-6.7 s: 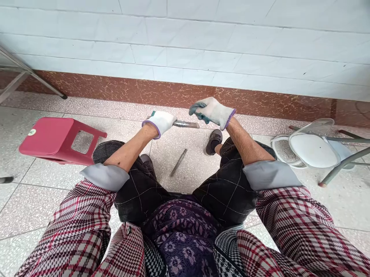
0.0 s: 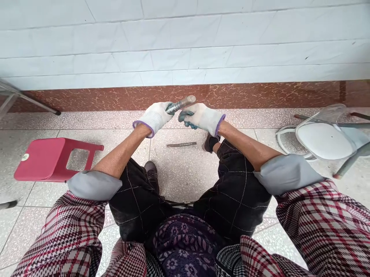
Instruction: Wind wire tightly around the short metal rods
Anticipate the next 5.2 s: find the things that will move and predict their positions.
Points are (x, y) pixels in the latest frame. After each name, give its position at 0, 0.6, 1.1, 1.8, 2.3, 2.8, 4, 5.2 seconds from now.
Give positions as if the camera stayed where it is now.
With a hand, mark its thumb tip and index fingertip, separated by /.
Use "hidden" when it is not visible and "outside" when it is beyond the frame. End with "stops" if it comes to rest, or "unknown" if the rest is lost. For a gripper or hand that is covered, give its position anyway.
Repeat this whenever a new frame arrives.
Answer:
metal rod wrapped with silver wire: (171, 109) (174, 118) (167, 114) (171, 107) (169, 121) (171, 112) (161, 111) (165, 119)
short dark metal rod: (182, 145) (182, 145) (182, 145) (182, 145) (179, 144) (182, 146) (185, 146) (191, 138)
left hand: (173, 113)/(174, 114) (176, 119)/(177, 118) (168, 115)/(168, 116) (173, 113)/(175, 112) (171, 120)/(173, 121) (173, 115)/(174, 116) (161, 112)/(162, 113) (165, 121)/(168, 120)
right hand: (179, 121)/(178, 122) (191, 108)/(188, 112) unknown

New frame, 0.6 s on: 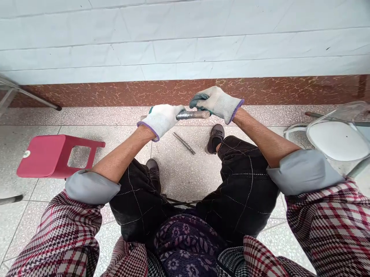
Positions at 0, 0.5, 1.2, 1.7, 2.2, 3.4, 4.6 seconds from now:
metal rod wrapped with silver wire: (176, 115) (169, 111) (173, 104) (171, 119) (174, 109) (163, 108) (167, 116)
short dark metal rod: (184, 143) (184, 143) (184, 143) (182, 143) (185, 145) (188, 145) (194, 137)
left hand: (179, 117)/(180, 116) (170, 112)/(171, 113) (175, 110)/(177, 109) (173, 118)/(175, 118) (176, 113)/(177, 114) (163, 109)/(163, 110) (167, 119)/(170, 117)

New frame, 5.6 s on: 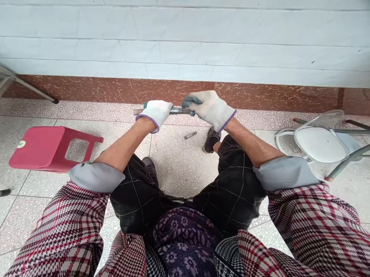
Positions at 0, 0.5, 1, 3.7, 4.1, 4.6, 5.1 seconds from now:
metal rod wrapped with silver wire: (165, 111) (172, 105) (168, 112) (175, 104) (164, 107) (172, 105) (163, 109)
short dark metal rod: (190, 135) (193, 144) (191, 133) (184, 143) (178, 138) (184, 140) (185, 139)
left hand: (167, 111)/(168, 112) (172, 107)/(172, 106) (169, 112)/(171, 112) (177, 109)/(178, 109) (166, 108)/(167, 108) (174, 109)/(173, 109) (164, 109)/(165, 110)
right hand: (186, 107)/(181, 109) (182, 123)/(181, 124) (189, 103)/(185, 106) (184, 113)/(184, 114) (183, 113)/(179, 116) (186, 106)/(186, 107) unknown

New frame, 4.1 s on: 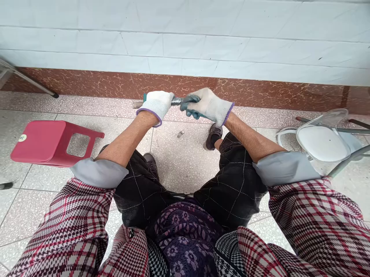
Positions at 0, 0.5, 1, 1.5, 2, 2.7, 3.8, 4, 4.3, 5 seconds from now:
metal rod wrapped with silver wire: (166, 102) (174, 100) (166, 104) (173, 105) (169, 101) (174, 101) (174, 94) (169, 102) (172, 111) (168, 99)
short dark metal rod: (180, 134) (184, 136) (185, 136) (187, 135) (185, 141) hidden (185, 131) (182, 138) (194, 145) (165, 131)
left hand: (169, 103)/(170, 104) (176, 104)/(176, 104) (166, 104)/(167, 105) (175, 107)/(176, 107) (171, 102)/(171, 103) (177, 105)/(178, 106) (174, 98)/(174, 98) (171, 104)/(171, 104) (172, 115)/(174, 113) (171, 100)/(173, 99)
right hand: (186, 109)/(182, 111) (189, 101)/(189, 103) unknown

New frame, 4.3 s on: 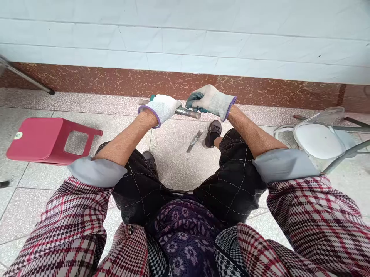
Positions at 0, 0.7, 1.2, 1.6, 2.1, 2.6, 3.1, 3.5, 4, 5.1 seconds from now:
metal rod wrapped with silver wire: (171, 109) (167, 96) (180, 82) (179, 81) (193, 95) (188, 98) (189, 74) (191, 100) (182, 73) (193, 69)
short dark metal rod: (195, 141) (166, 126) (185, 136) (185, 136) (185, 136) (185, 136) (185, 136) (185, 136) (157, 141) (161, 146)
left hand: (172, 112)/(174, 110) (171, 97)/(173, 96) (174, 94)/(180, 84) (189, 104)/(195, 100) (183, 108)/(186, 105) (182, 98)/(184, 109) (189, 98)/(188, 95) (170, 76)/(172, 72) (157, 61)/(164, 53) (178, 87)/(186, 85)
right hand: (192, 106)/(188, 108) (192, 97)/(190, 99) (192, 101)/(198, 98) (190, 100)/(194, 98) (200, 106)/(200, 102) (212, 93)/(211, 77) (186, 90)/(188, 88) (185, 110)/(187, 109) (198, 91)/(197, 84) (201, 84)/(198, 79)

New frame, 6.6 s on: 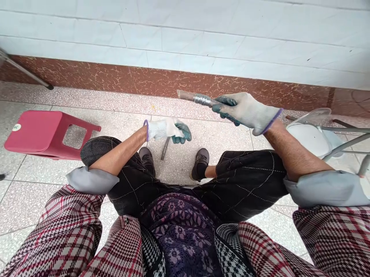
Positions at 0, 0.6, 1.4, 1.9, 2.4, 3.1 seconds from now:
metal rod wrapped with silver wire: (209, 102) (216, 89) (212, 80) (211, 98) (210, 111) (205, 77)
left hand: (185, 121)/(184, 119) (184, 119)/(186, 117) (191, 124)/(189, 124) (188, 114)/(186, 112) (195, 112)/(194, 110) (184, 103)/(190, 103)
right hand: (210, 109)/(212, 114) (219, 96)/(218, 98) (213, 88)/(215, 94) unknown

